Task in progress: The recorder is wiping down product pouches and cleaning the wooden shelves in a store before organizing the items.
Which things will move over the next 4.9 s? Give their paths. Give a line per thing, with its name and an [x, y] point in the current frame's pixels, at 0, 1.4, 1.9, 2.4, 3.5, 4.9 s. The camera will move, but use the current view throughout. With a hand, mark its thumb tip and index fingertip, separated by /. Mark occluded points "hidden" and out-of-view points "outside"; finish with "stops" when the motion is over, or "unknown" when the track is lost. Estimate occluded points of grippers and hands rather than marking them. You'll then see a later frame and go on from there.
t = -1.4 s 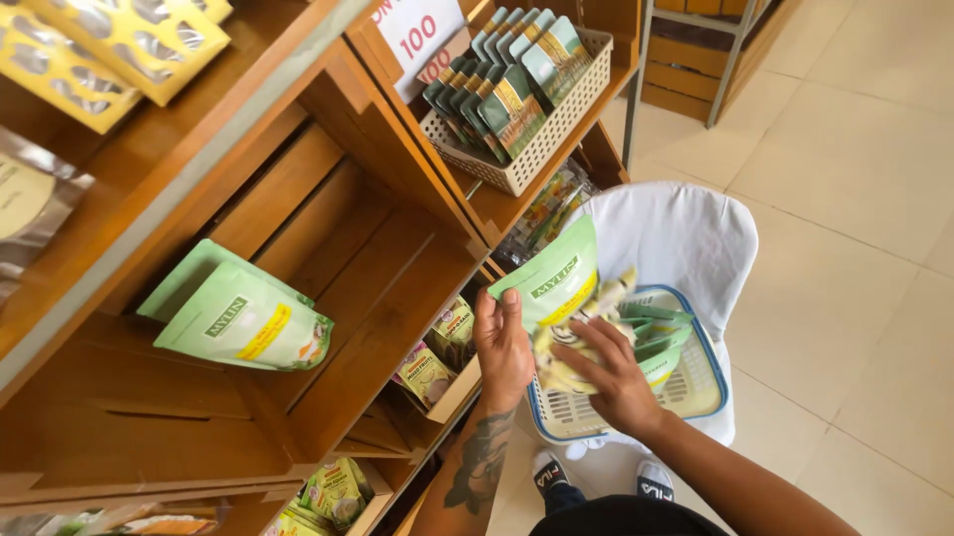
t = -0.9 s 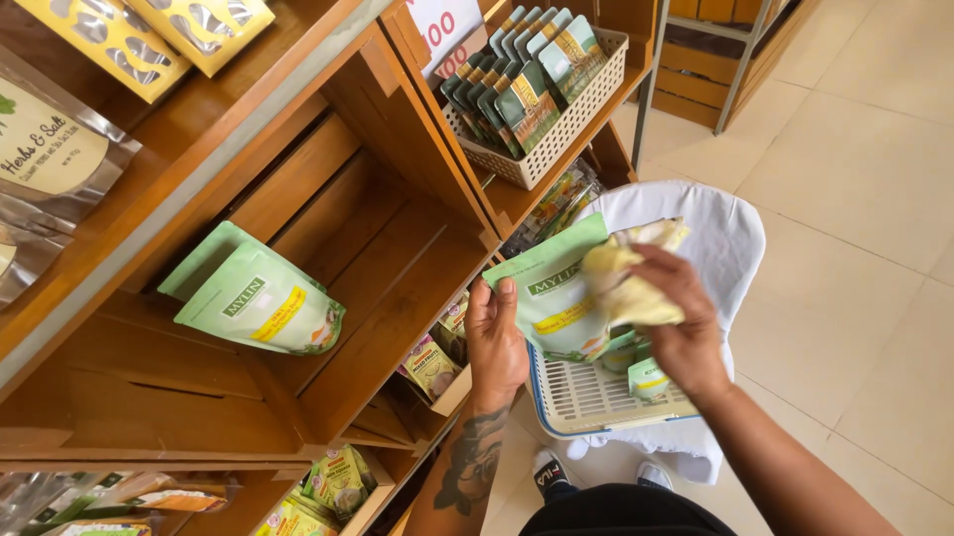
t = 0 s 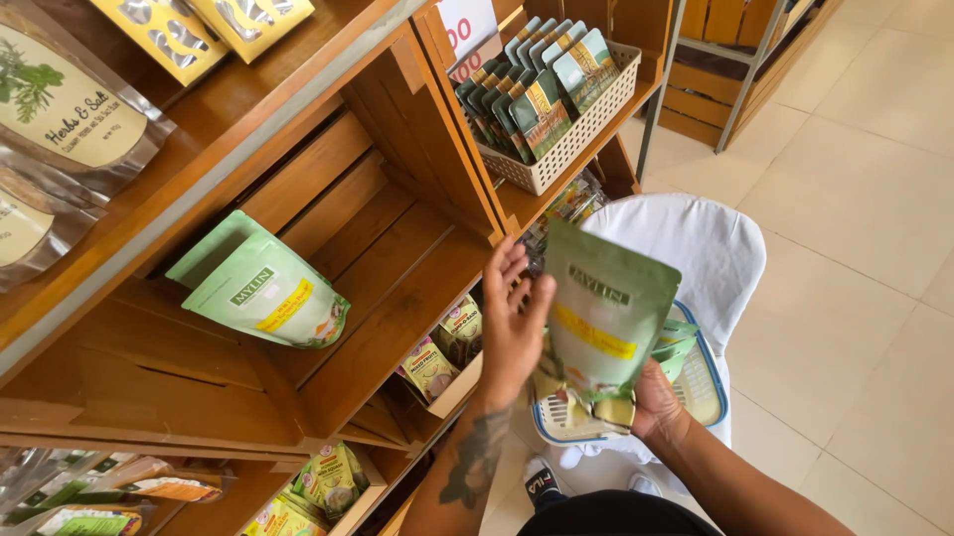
yellow striped cloth: [604, 405] [555, 372] [589, 353] [600, 396] [434, 354] [431, 373]
green Mylin pouch: [599, 316] [523, 282] [525, 294] [564, 292] [354, 332] [324, 331]
left hand: [553, 280]/[521, 242] [482, 312]/[530, 285] [480, 311]/[536, 288] [559, 324]/[521, 281] [373, 357]/[338, 352] [359, 367]/[312, 371]
right hand: [625, 329]/[601, 325] [572, 409]/[534, 393] [572, 361]/[562, 323] [556, 352]/[564, 322] [387, 325]/[396, 306] [371, 345]/[369, 318]

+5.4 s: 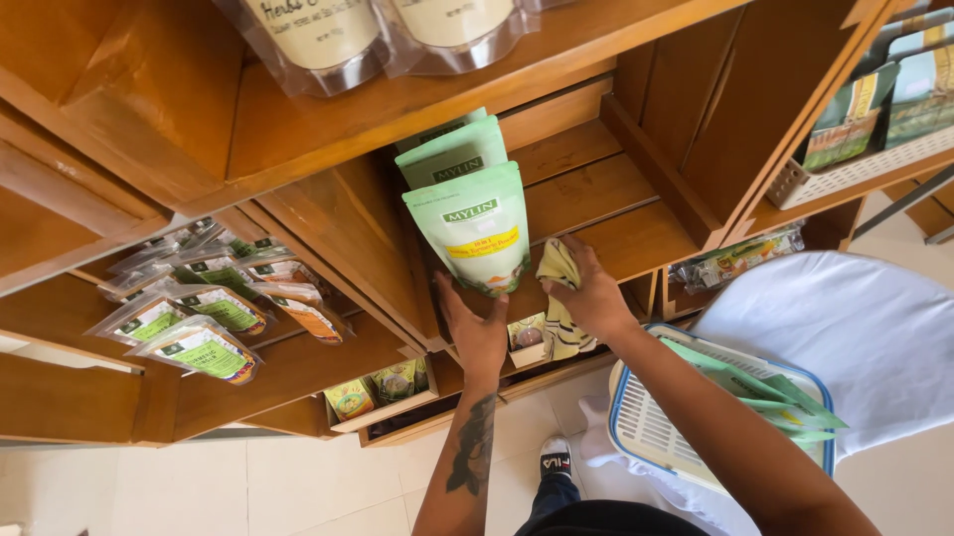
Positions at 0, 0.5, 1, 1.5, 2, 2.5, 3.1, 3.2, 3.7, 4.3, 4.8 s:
yellow striped cloth: [560, 295] [672, 344] [832, 392] [798, 366] [753, 375] [738, 399] [840, 413] [871, 423] outside [837, 382] [806, 442]
green Mylin pouch: [474, 231] [478, 205] stops
green Mylin pouch: hidden hidden hidden [688, 351] [688, 351] [687, 355] [784, 364] [806, 364] [800, 339] [765, 316] [757, 304]
left hand: [505, 296]/[440, 272] [608, 315]/[615, 296] [722, 327]/[756, 342] [727, 325]/[763, 348] [707, 355]/[697, 326] [667, 355]/[671, 352] [754, 347]/[769, 326] [764, 355]/[779, 307] [766, 351]/[780, 347] [710, 309]/[748, 323] [720, 322]/[740, 316]
right hand: [545, 283]/[565, 239] [674, 352]/[675, 319] [811, 398]/[846, 365] [791, 387]/[812, 361] [745, 382]/[756, 366] [741, 397]/[749, 376] [827, 384]/[820, 375] [866, 375]/[859, 366] outside [837, 434]/[845, 382] [815, 480]/[770, 461]

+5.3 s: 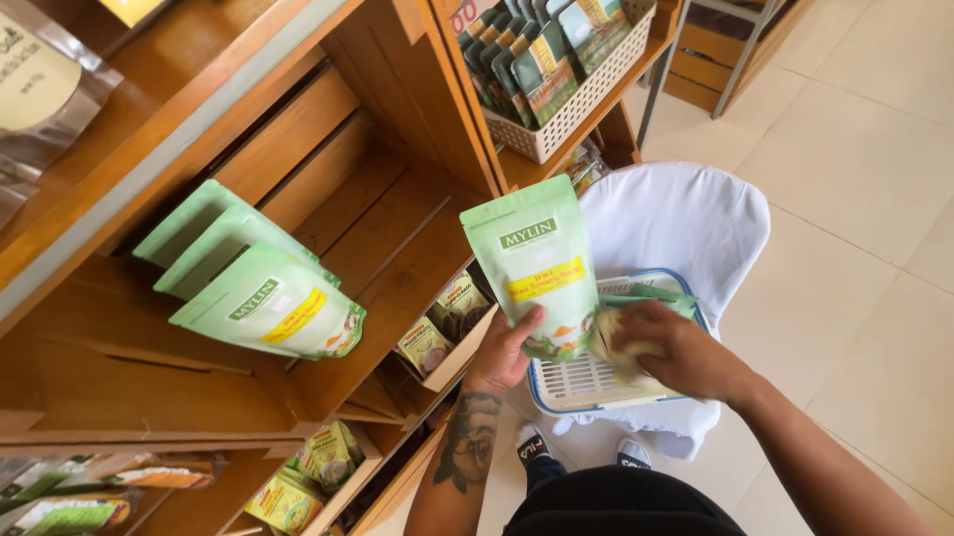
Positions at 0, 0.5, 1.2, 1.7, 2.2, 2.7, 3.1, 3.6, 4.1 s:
yellow striped cloth: [619, 339] [660, 365] [557, 316] [557, 299] [548, 295] [578, 393] [625, 295] [646, 352] [654, 367]
green Mylin pouch: [537, 268] [598, 301] [533, 264] [558, 292] [577, 305] [564, 302] [561, 307] [547, 294] [600, 286]
left hand: [541, 316]/[540, 294] [580, 342]/[582, 315] [503, 334]/[566, 301] [484, 315]/[553, 293] [507, 312]/[593, 305] [497, 304]/[569, 287] [492, 303]/[563, 282] [505, 310]/[553, 297] [583, 319]/[537, 271]
right hand: [639, 357]/[615, 338] [626, 294]/[621, 298] [555, 374]/[541, 334] [582, 338]/[563, 316] [579, 311]/[549, 296] [621, 404]/[586, 404] [636, 319]/[610, 298] [641, 340]/[610, 329] [621, 307]/[630, 326]

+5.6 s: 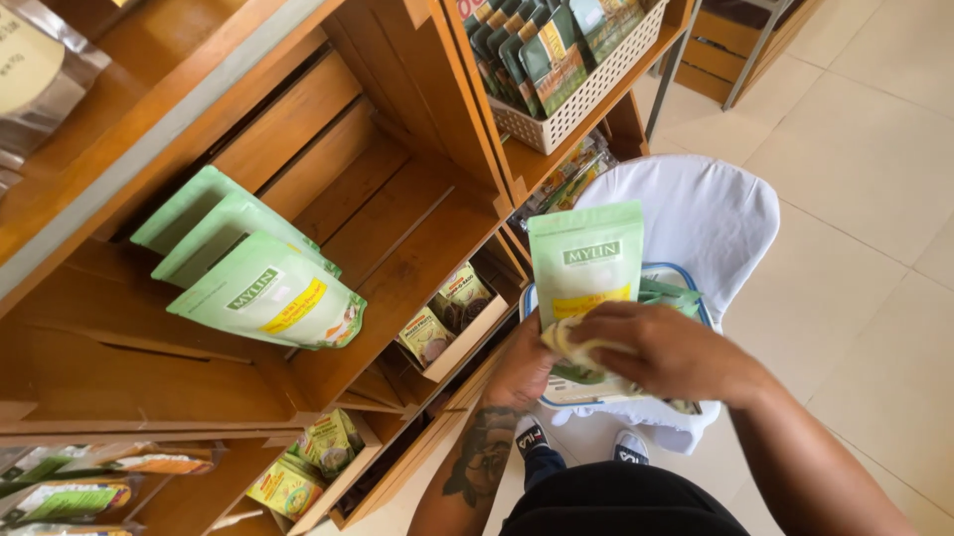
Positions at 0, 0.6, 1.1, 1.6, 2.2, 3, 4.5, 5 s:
yellow striped cloth: [584, 345] [660, 311] [665, 277] [557, 306] [427, 246] [378, 216] [370, 211] [369, 209]
green Mylin pouch: [587, 283] [559, 279] [575, 303] [465, 279] [340, 229] [298, 199] [288, 197] [292, 194]
left hand: [581, 347]/[578, 311] [558, 329]/[559, 307] [569, 351]/[571, 319] [489, 327]/[479, 293] [386, 277]/[346, 268] [353, 239]/[307, 242] [340, 231]/[317, 236] [336, 229]/[329, 236]
right hand: [599, 355]/[572, 338] [668, 326]/[645, 313] [666, 269]/[642, 250] [538, 251]/[527, 252] [401, 197]/[403, 201] [346, 170]/[347, 173] [338, 178]/[339, 170] [342, 178]/[345, 171]

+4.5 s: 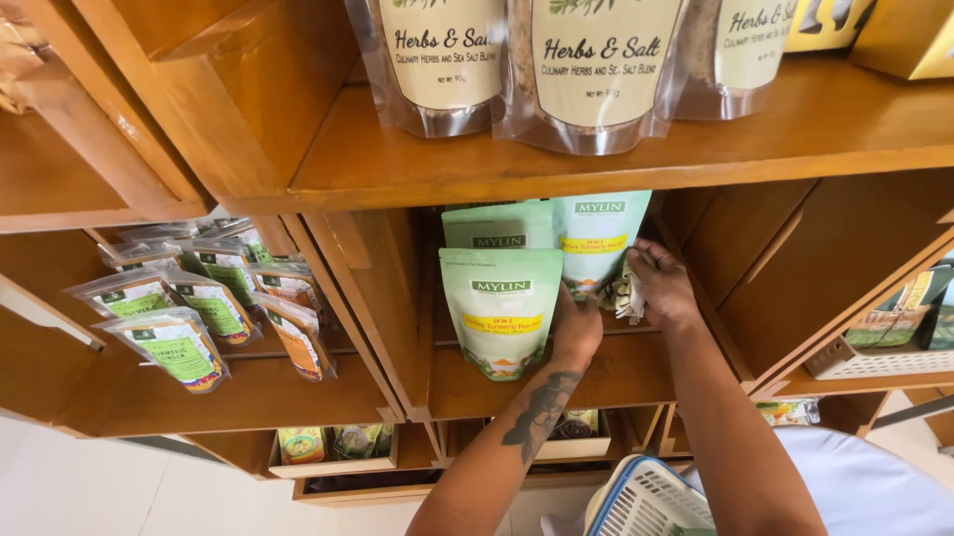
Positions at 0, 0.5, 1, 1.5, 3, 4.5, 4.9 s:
yellow striped cloth: [625, 293] [621, 290] [632, 303] [663, 410] [578, 371] [583, 343] [578, 351]
left hand: [589, 288]/[558, 270] [586, 284]/[563, 277] [598, 291]/[556, 271] [663, 381]/[646, 358] [477, 329]/[469, 320] [469, 332]/[471, 321] [469, 334]/[469, 324]
right hand: [629, 248]/[630, 241] [628, 250]/[631, 244] [640, 264]/[656, 251] [670, 406]/[669, 380] [565, 339]/[550, 316] [560, 300]/[558, 272] [547, 310]/[546, 271]

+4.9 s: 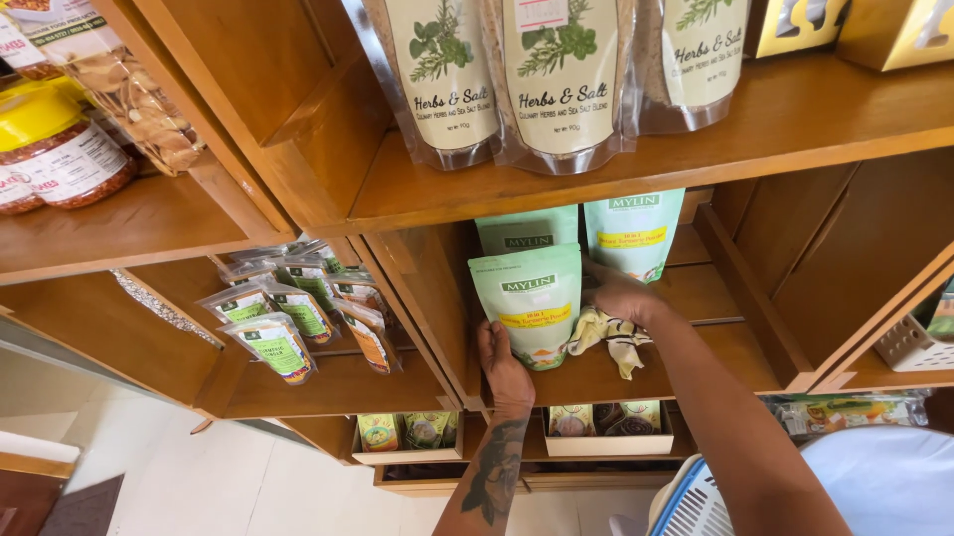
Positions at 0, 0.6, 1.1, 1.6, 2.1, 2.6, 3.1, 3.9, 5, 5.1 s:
yellow striped cloth: [608, 337] [607, 337] [626, 381] [659, 437] [777, 506] outside outside outside outside outside
green Mylin pouch: [531, 304] [530, 301] [526, 295] [523, 265] stops
green Mylin pouch: hidden hidden hidden hidden hidden [821, 535] outside [825, 529] [886, 516] [894, 500]
left hand: [502, 320]/[502, 312] [500, 316]/[500, 308] [510, 330]/[487, 315] [616, 417]/[606, 381] [794, 507]/[783, 500] outside [747, 531]/[755, 522] [779, 514]/[785, 513] outside/[826, 523] [800, 535]/[832, 513]
right hand: [576, 297]/[575, 262] [576, 296]/[580, 264] [593, 344]/[578, 312] [674, 380]/[652, 373] [769, 528]/[793, 499] outside outside outside/[841, 533] outside outside

